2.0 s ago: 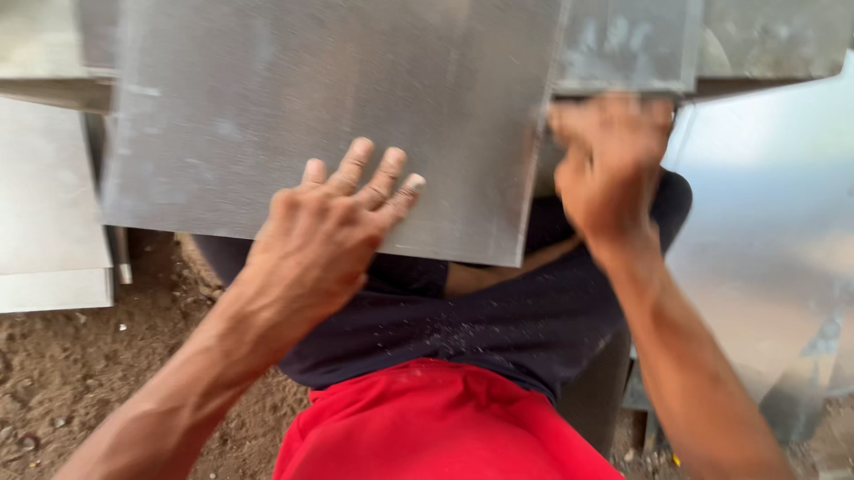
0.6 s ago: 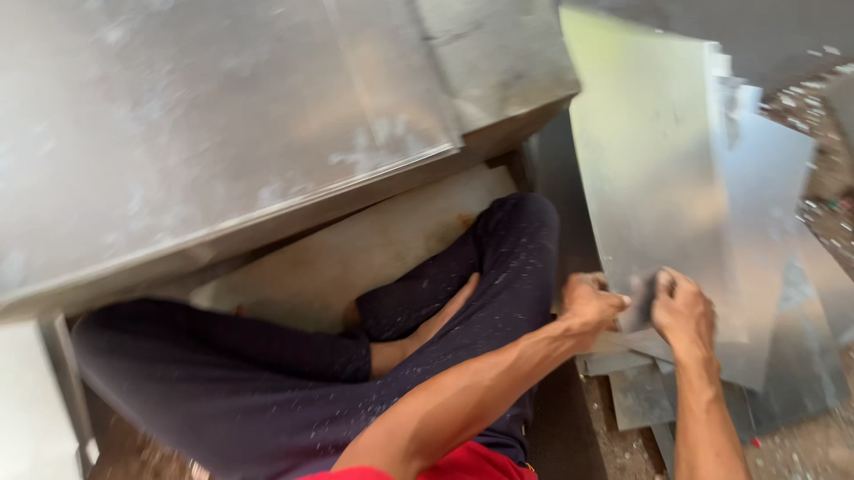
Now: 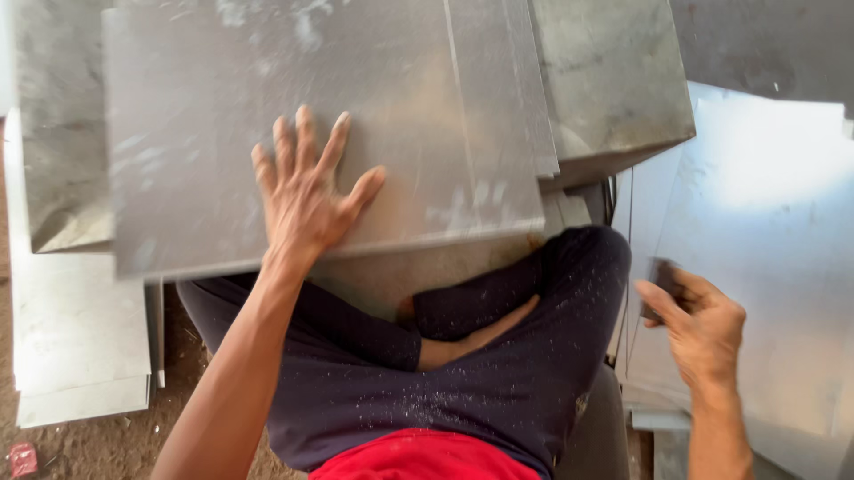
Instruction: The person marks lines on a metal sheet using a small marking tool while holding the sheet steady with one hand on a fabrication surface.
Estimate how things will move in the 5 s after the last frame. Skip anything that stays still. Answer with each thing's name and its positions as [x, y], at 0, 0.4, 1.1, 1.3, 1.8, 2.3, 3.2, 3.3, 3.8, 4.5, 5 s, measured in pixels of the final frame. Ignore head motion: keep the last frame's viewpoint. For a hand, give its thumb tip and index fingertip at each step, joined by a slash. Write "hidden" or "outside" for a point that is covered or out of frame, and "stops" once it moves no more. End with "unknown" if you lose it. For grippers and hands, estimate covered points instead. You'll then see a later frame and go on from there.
small dark marking tool: [662, 288] [472, 201] [477, 271] [392, 304] [512, 292] [487, 287] [456, 268] [452, 266] [434, 254] [456, 314] [494, 279]
rectangular metal sheet: [327, 120] [203, 184] [196, 210] [206, 208] [200, 208] [184, 202] [134, 210] [129, 205] [173, 232] [210, 231] [219, 219]
left hand: [379, 178]/[341, 122] [337, 295]/[383, 226] [351, 284]/[389, 218] [355, 287]/[391, 223] [344, 282]/[388, 232] [319, 278]/[366, 226] [305, 275]/[337, 223] [305, 274]/[343, 228] [297, 367]/[307, 282] [317, 304]/[359, 242] [329, 322]/[367, 247]
right hand: [655, 296]/[659, 286] [475, 207]/[471, 192] [469, 269]/[476, 258] [391, 305]/[401, 303] [519, 301]/[522, 282] [479, 290]/[490, 282] [435, 234]/[419, 229] [395, 354]/[385, 352] [429, 256]/[430, 235] [451, 320]/[458, 313] [493, 269]/[496, 269]

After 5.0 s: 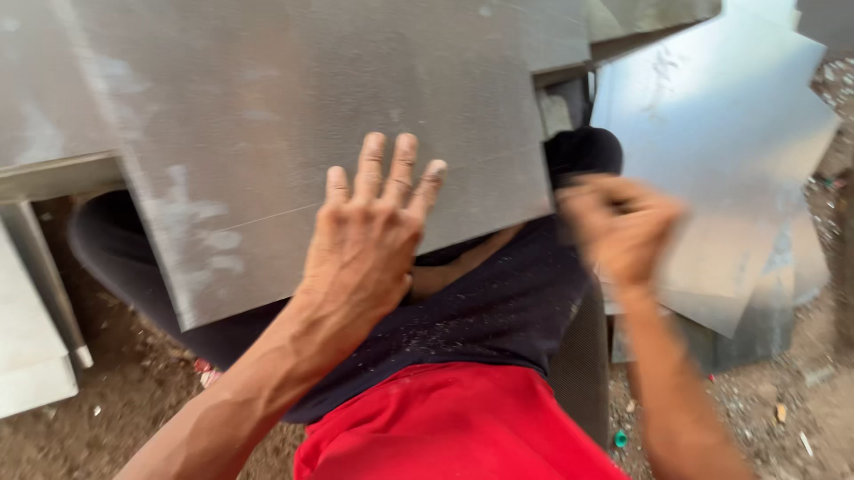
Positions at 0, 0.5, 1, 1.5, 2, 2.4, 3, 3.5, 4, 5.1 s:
small dark marking tool: [571, 191] [559, 215] [541, 190] [537, 222] [533, 254] [577, 145] [526, 187] [486, 220] [622, 209] [491, 250]
rectangular metal sheet: [320, 93] [332, 92] [299, 75] [295, 77] [289, 96] [270, 93] [257, 88] [310, 79] [324, 72] [237, 65]
left hand: [389, 250]/[439, 157] [394, 229]/[441, 160] [314, 227]/[388, 169] [356, 219]/[386, 159] [226, 258]/[318, 218] [330, 216]/[392, 149] [394, 205]/[447, 129] [431, 204]/[490, 120] [437, 199]/[494, 126] [381, 204]/[437, 139]
right hand: [572, 180]/[573, 181] [549, 216]/[559, 200] [542, 196]/[546, 184] [482, 201]/[470, 206] [541, 262]/[536, 265] [574, 157]/[582, 141] [496, 326]/[480, 328] [475, 218]/[487, 215] [627, 217]/[625, 201] [511, 234]/[491, 221]

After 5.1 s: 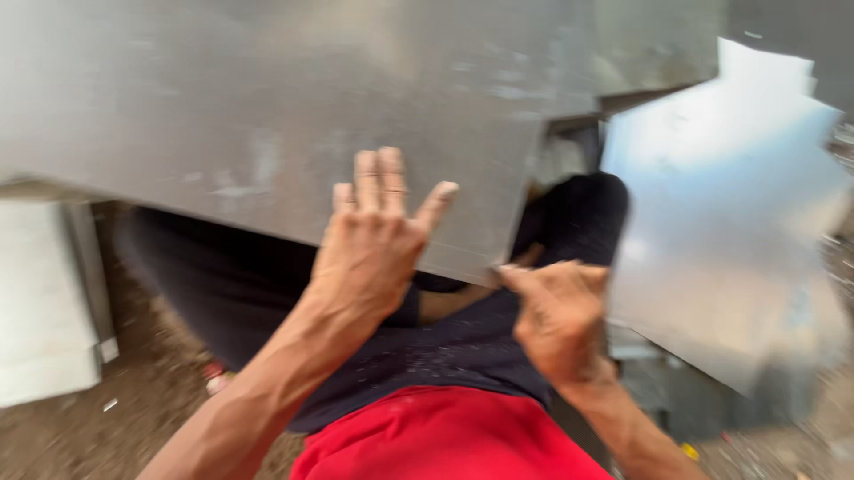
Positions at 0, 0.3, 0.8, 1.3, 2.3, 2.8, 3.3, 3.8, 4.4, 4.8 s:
small dark marking tool: [499, 273] [523, 246] [561, 204] [578, 216] [612, 239] [426, 276] [482, 159] [516, 229] [555, 310] outside
rectangular metal sheet: [280, 93] [273, 94] [302, 112] [268, 132] [356, 118] [309, 129] [290, 130] [263, 98] [423, 124] [685, 125]
left hand: [398, 223]/[454, 167] [373, 220]/[437, 167] [301, 288]/[320, 196] [320, 256]/[365, 178] [387, 231]/[428, 168] [366, 243]/[403, 170] [313, 255]/[365, 198] [310, 262]/[354, 183] [260, 259]/[248, 251] [602, 322]/[577, 301]
right hand: [519, 260]/[500, 246] [530, 232]/[509, 221] [565, 198]/[556, 179] [475, 281]/[461, 282] [604, 233]/[587, 227] [436, 282]/[429, 268] [488, 159]/[484, 158] [489, 168]/[469, 164] [505, 314]/[504, 305] outside/[840, 344]

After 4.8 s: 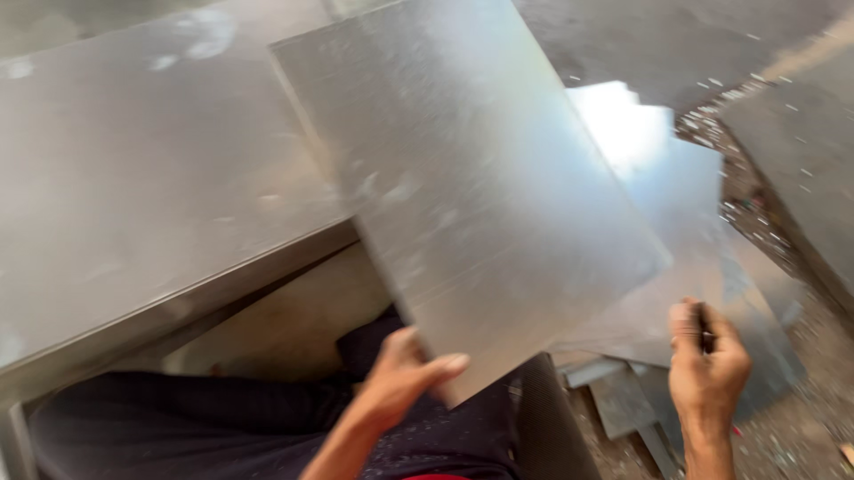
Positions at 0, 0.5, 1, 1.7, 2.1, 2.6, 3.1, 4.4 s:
small dark marking tool: [702, 328] [665, 324] [362, 211] [361, 174] [361, 174] [386, 245] [485, 239] [526, 238]
rectangular metal sheet: [474, 180] [630, 243] [592, 219] stops
rectangular metal sheet: [147, 180] [147, 180] [147, 180] [147, 180] [147, 180] [152, 182] [159, 232] [158, 212]
left hand: [462, 362]/[453, 347] [597, 327]/[594, 321] [409, 380]/[367, 322] [402, 471]/[407, 366] [306, 459]/[338, 358] [276, 268]/[247, 209] [218, 346]/[255, 280] [308, 351]/[283, 257]
right hand: [681, 309]/[683, 309] [653, 309]/[654, 286] [349, 283]/[355, 208] [378, 283]/[391, 208] [360, 288]/[365, 202] [398, 255]/[383, 248] [489, 242]/[490, 227] [519, 245]/[507, 227]

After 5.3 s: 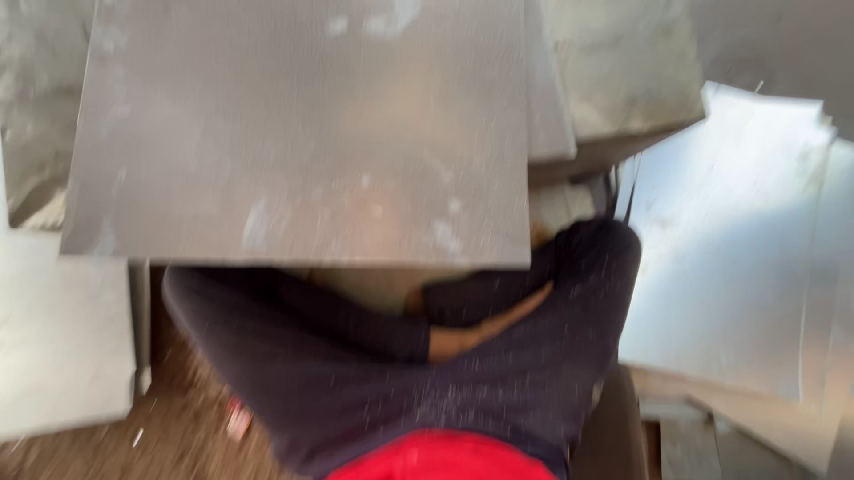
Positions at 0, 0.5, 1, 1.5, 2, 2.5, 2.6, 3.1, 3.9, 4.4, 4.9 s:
small dark marking tool: hidden hidden hidden [565, 160] [528, 157] [526, 163] [535, 171] [587, 216] [581, 237] [564, 239] [579, 250]
rectangular metal sheet: [304, 113] [304, 113] [304, 113] [305, 101] [319, 134] [328, 133] [319, 127] [351, 134] [353, 141] [314, 126] [303, 135]
left hand: [387, 297]/[344, 195] [393, 311]/[348, 209] [371, 284]/[308, 194] [359, 195]/[421, 146] [385, 235]/[448, 190] [374, 242]/[439, 178] [379, 253]/[441, 177] [422, 252]/[481, 169] [412, 229]/[471, 172] [339, 217]/[413, 179] [375, 224]/[421, 180]
right hand: [641, 194]/[624, 170] [603, 146]/[590, 124] [721, 182]/[693, 166] [568, 176]/[563, 155] [540, 146]/[532, 145] [539, 197]/[536, 198] [547, 299]/[535, 282] [573, 212]/[576, 206] [570, 236]/[578, 227] [563, 249]/[568, 237] [501, 252]/[478, 242]

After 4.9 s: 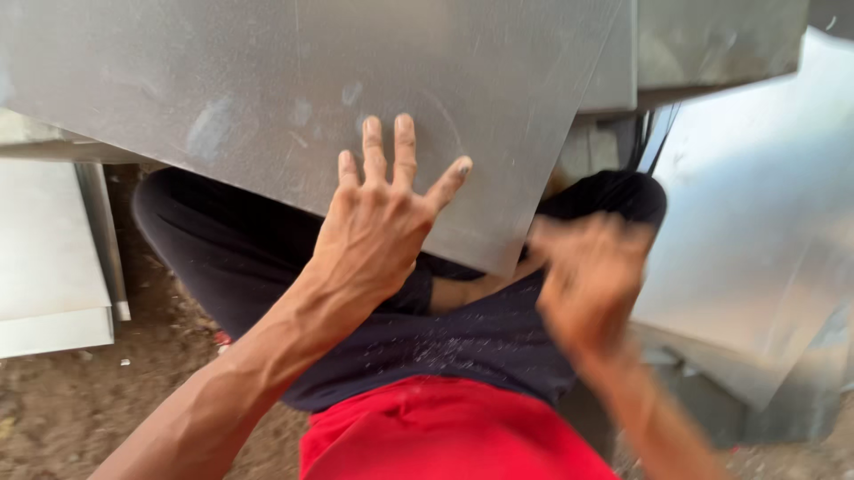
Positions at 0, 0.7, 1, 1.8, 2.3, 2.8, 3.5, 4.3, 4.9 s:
small dark marking tool: [644, 247] [667, 267] [564, 133] [522, 208] [498, 251] [626, 239] hidden hidden [576, 105]
rectangular metal sheet: [320, 80] [388, 92] [374, 92] [379, 71] [419, 86] [385, 84] [349, 83] [372, 82] [274, 69]
left hand: [404, 201]/[468, 150] [298, 259]/[365, 193] [376, 237]/[456, 172] [423, 231]/[488, 158] [460, 228]/[522, 150] [428, 223]/[500, 154] [369, 225]/[443, 180] [328, 243]/[418, 211] [394, 224]/[466, 169]
right hand: [560, 247]/[535, 234] [669, 262]/[648, 245] [570, 138]/[577, 131] [522, 323]/[506, 318] [482, 257]/[498, 246] [618, 239]/[629, 222] [559, 175]/[560, 167] [545, 313]/[540, 307] [578, 107]/[578, 95]

